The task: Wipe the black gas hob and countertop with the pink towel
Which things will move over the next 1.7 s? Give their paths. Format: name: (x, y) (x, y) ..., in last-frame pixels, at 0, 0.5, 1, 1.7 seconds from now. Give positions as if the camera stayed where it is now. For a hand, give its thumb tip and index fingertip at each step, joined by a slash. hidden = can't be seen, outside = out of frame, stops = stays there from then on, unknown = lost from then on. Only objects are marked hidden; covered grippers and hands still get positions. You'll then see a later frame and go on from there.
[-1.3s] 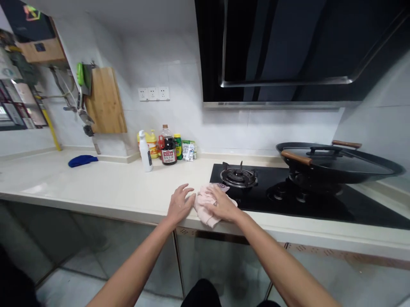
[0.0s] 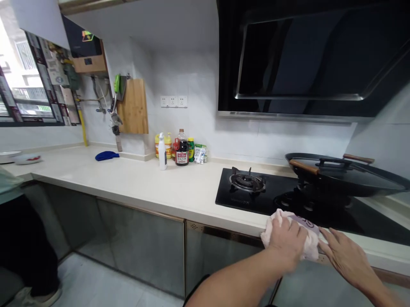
pink towel: (293, 234) (229, 219) (177, 211) (227, 211)
left hand: (307, 251)/(306, 234) (228, 230)/(233, 218) (177, 218)/(179, 203) (231, 213)/(230, 202)
right hand: (321, 244)/(317, 231) (325, 249)/(315, 241) (321, 244)/(320, 230) (328, 249)/(316, 243)

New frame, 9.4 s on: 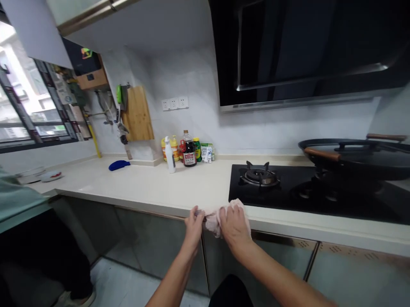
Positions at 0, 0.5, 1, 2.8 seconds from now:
pink towel: (225, 219) (202, 210) (266, 222) outside
right hand: (224, 222)/(221, 210) (201, 209)/(197, 204) (283, 223)/(273, 215) outside

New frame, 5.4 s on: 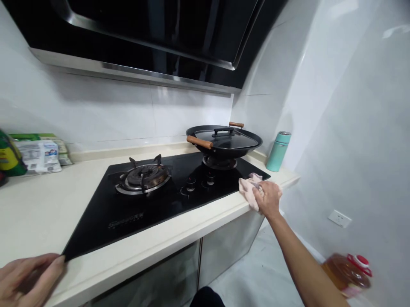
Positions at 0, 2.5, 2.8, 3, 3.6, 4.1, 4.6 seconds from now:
pink towel: (254, 189) hidden hidden (184, 258) (233, 186) (231, 186) (179, 215)

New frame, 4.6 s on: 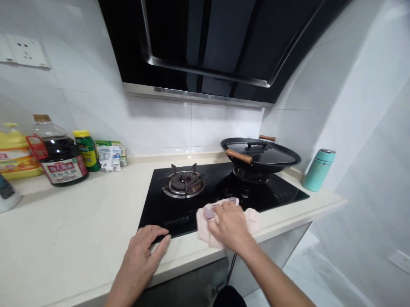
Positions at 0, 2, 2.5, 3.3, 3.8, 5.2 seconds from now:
pink towel: (219, 221) (226, 182) (215, 183) (201, 201) (206, 210) (209, 200)
left hand: (169, 237)/(167, 235) (170, 238)/(168, 236) (164, 235)/(165, 236) (165, 243)/(167, 238) (165, 237)/(164, 236) (160, 234)/(164, 236)
right hand: (211, 219)/(214, 213) (222, 183)/(225, 177) (212, 186)/(216, 179) (199, 216)/(204, 208) (207, 227)/(209, 216) (216, 187)/(215, 186)

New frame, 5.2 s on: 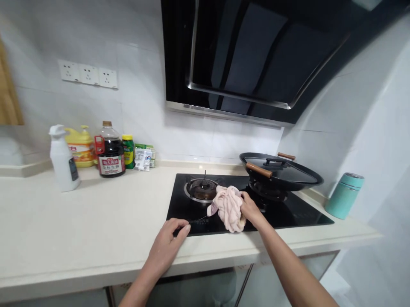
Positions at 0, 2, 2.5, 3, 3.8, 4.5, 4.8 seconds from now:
pink towel: (228, 207) (199, 176) (184, 179) (168, 191) (194, 222) (346, 276) (295, 243)
right hand: (236, 195)/(234, 195) (192, 169)/(197, 172) (182, 180)/(181, 175) (166, 195)/(160, 188) (192, 231)/(190, 216) (332, 260)/(317, 244) (297, 218)/(295, 221)

